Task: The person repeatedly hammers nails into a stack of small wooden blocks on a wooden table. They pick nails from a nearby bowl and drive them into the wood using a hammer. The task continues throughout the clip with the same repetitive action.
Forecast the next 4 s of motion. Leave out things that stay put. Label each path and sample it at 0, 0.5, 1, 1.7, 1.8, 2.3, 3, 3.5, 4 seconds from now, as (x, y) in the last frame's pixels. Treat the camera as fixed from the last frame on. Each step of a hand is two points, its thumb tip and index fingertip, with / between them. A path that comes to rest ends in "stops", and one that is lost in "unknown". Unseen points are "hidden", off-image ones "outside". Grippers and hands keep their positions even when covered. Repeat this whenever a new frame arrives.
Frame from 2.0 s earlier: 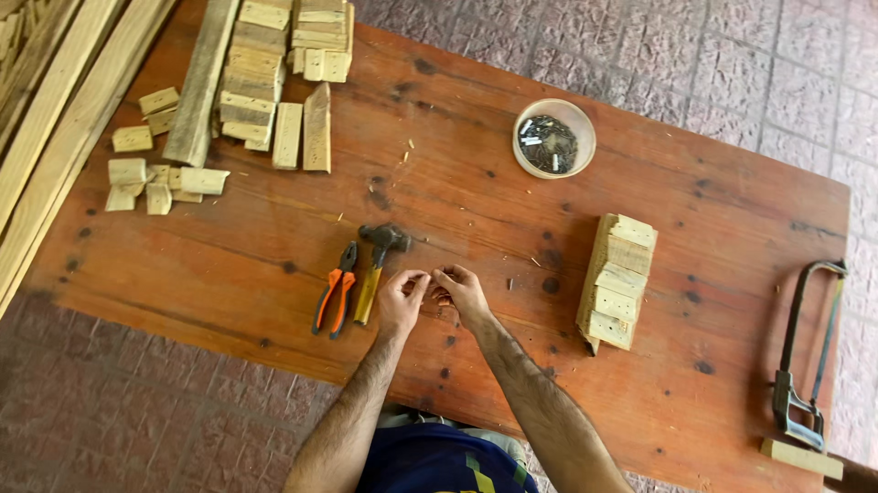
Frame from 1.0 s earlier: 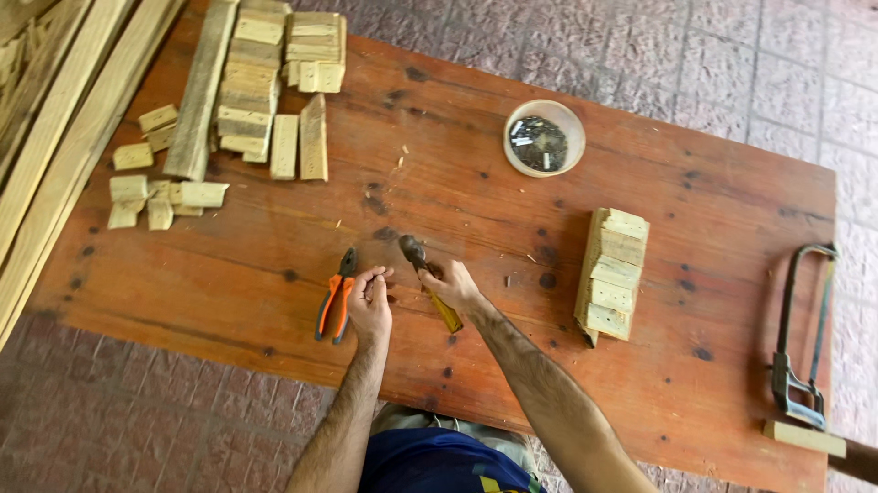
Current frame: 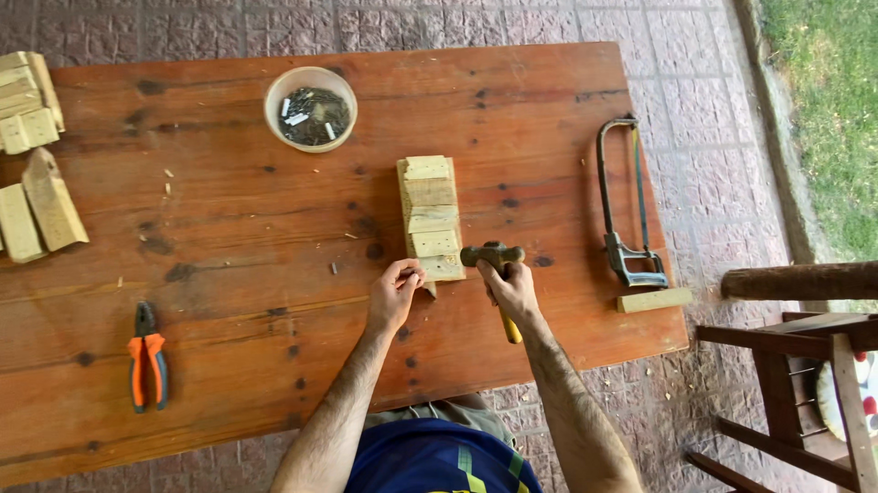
ball-peen hammer with yellow handle: (497, 266) (503, 268) (495, 266) (482, 266) (476, 265) (443, 269) (445, 271) (449, 269) (454, 266)
small metal nail: (410, 274) (421, 266) (421, 268) (430, 272) (430, 272) hidden hidden hidden hidden
left hand: (416, 274)/(416, 261) (428, 264)/(425, 262) (424, 268)/(423, 264) (429, 273)/(420, 250) (430, 273)/(420, 250) (429, 279)/(415, 252) (428, 277)/(418, 257) (429, 273)/(422, 262) (435, 284)/(420, 266)
right hand: (478, 261)/(489, 294) (484, 268)/(503, 286) (479, 271)/(499, 286) (467, 271)/(486, 280) (460, 272)/(480, 274) (437, 284)/(458, 275) (434, 285)/(457, 275) (438, 278)/(459, 273) (442, 277)/(462, 271)

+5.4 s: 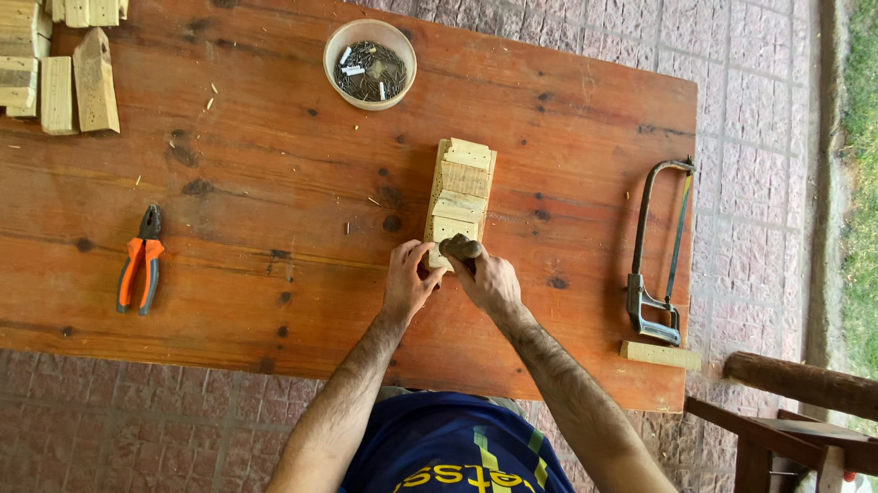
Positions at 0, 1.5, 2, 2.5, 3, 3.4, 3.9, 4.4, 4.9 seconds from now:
ball-peen hammer with yellow handle: (464, 253) (514, 263) (507, 266) (489, 257) (486, 253) (479, 255) (473, 252) (479, 252) (455, 251)
left hand: (444, 267)/(431, 242) (367, 239)/(363, 221) (363, 243)/(367, 235) (361, 257)/(368, 251) (364, 257)/(359, 254) (354, 265)/(351, 263) (387, 269)/(394, 253) (418, 272)/(436, 255) (415, 271)/(436, 255)
right hand: (447, 259)/(470, 264) (504, 252)/(505, 283) (497, 257)/(502, 287) (475, 254)/(489, 281) (475, 252)/(489, 280) (466, 252)/(482, 278) (458, 254)/(476, 272) (467, 254)/(482, 270) (445, 262)/(466, 263)

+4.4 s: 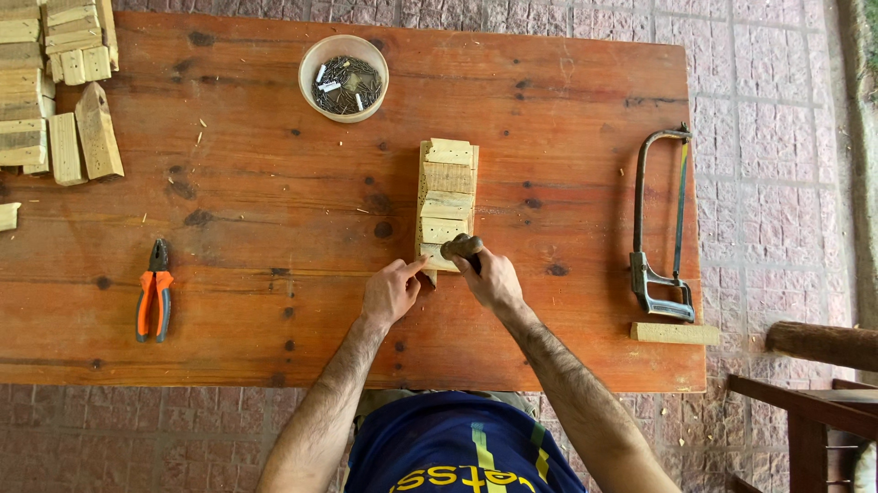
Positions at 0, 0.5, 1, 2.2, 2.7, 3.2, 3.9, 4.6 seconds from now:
ball-peen hammer with yellow handle: (466, 252) (444, 253) (488, 246) (512, 258) (512, 262) (508, 264) (493, 267) (474, 265)
left hand: (411, 278)/(427, 259) (409, 277)/(427, 259) (416, 270)/(425, 257) (451, 268)/(454, 267) (447, 267)/(451, 266) (457, 266)/(458, 264) stops
right hand: (454, 255)/(472, 269) (434, 265)/(456, 264) (476, 245)/(491, 259) (501, 257)/(515, 279) (503, 260)/(515, 284) (497, 262)/(510, 286) (480, 269)/(496, 283) (463, 274)/(485, 277)

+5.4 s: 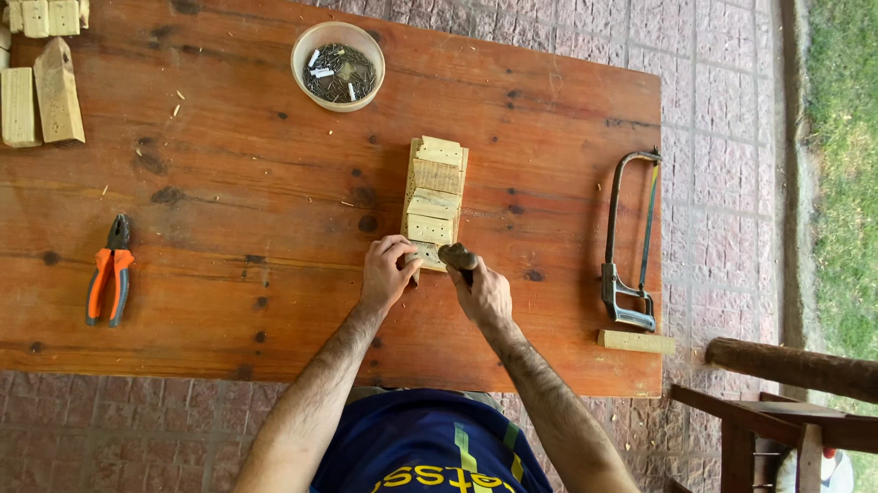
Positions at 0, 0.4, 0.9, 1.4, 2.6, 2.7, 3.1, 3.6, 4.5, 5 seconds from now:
ball-peen hammer with yellow handle: (461, 262) (458, 266) (457, 267) (455, 269) (466, 258) (474, 253) (485, 255) (446, 247) (381, 219) (404, 231)
left hand: (421, 261)/(415, 251) (417, 256)/(414, 253) (418, 254)/(416, 253) (419, 256)/(416, 256) (416, 252)/(412, 251) (418, 254)/(414, 254) (411, 255)/(409, 252) (351, 245)/(349, 244) (329, 92)/(330, 82) (364, 90)/(373, 83)
right hand: (450, 266)/(468, 273) (446, 276)/(466, 278) (447, 275)/(468, 275) (446, 277)/(465, 275) (452, 260)/(469, 264) (461, 256)/(476, 264) (475, 254)/(485, 276) (439, 242)/(452, 271) (371, 210)/(375, 246) (392, 223)/(395, 233)

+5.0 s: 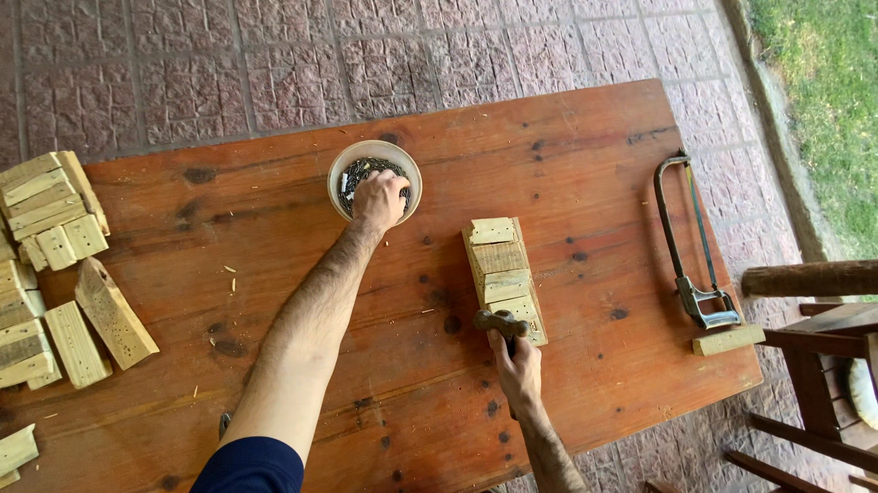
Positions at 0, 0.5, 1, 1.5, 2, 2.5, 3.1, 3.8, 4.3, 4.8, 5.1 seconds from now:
ball-peen hammer with yellow handle: (505, 333) (501, 315) (505, 314) (511, 313) (549, 329) (593, 319) (595, 309) (589, 317) (606, 323) stops
small metal nail: hidden hidden hidden (463, 255) (500, 307) (507, 311) (497, 327) (511, 319) (511, 298) (516, 301) (520, 300)
left hand: (401, 194)/(407, 185) (402, 195)/(398, 194) (403, 195)/(405, 189) (455, 252)/(465, 247) (505, 304)/(504, 306) (512, 310)/(507, 310) (499, 325)/(488, 323) (510, 322)/(514, 314) (512, 301)/(512, 297) (513, 305)/(517, 302) (519, 304)/(523, 298)
right hand: (494, 332)/(492, 334) (489, 315)/(495, 340) (494, 314)/(502, 341) (504, 310)/(503, 343) (543, 322)/(539, 354) (585, 312)/(579, 336) (588, 302)/(588, 330) (581, 313)/(582, 337) (596, 317)/(596, 342) (593, 312)/(592, 337) (593, 311)/(590, 337)

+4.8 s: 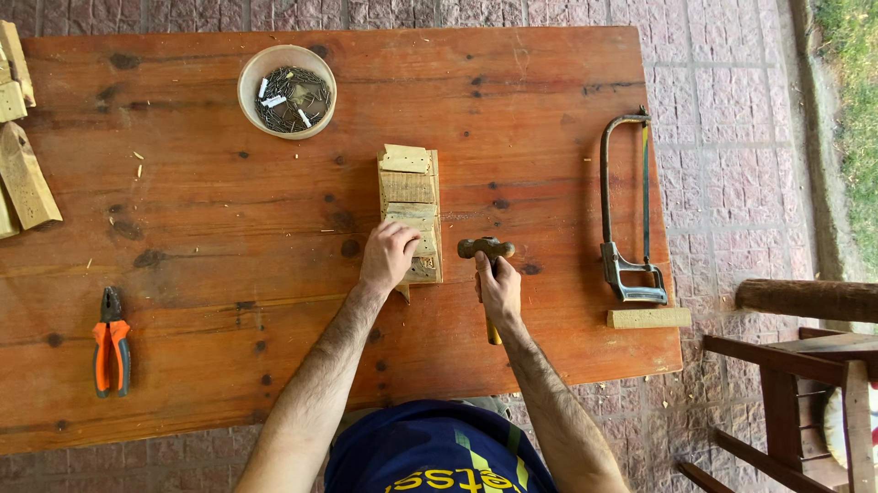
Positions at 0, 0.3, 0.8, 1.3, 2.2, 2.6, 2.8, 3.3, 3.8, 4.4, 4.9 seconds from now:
ball-peen hammer with yellow handle: (488, 259) (489, 259) (491, 260) (493, 262) (486, 267) (486, 269) (486, 269) (477, 260) (436, 245) stops
left hand: (416, 240)/(420, 238) (423, 241)/(427, 235) (425, 241)/(427, 239) (425, 243)/(424, 244) (388, 247)/(399, 240) (398, 240)/(397, 232) (402, 239)/(400, 228) (427, 244)/(426, 241) (417, 247)/(418, 236) stops
right hand: (479, 250)/(477, 278) (479, 250)/(477, 278) (481, 252)/(479, 279) (482, 254)/(480, 281) (476, 259)/(475, 284) (475, 260)/(474, 288) (474, 261)/(475, 290) (467, 255)/(475, 284) (427, 255)/(448, 255) stops

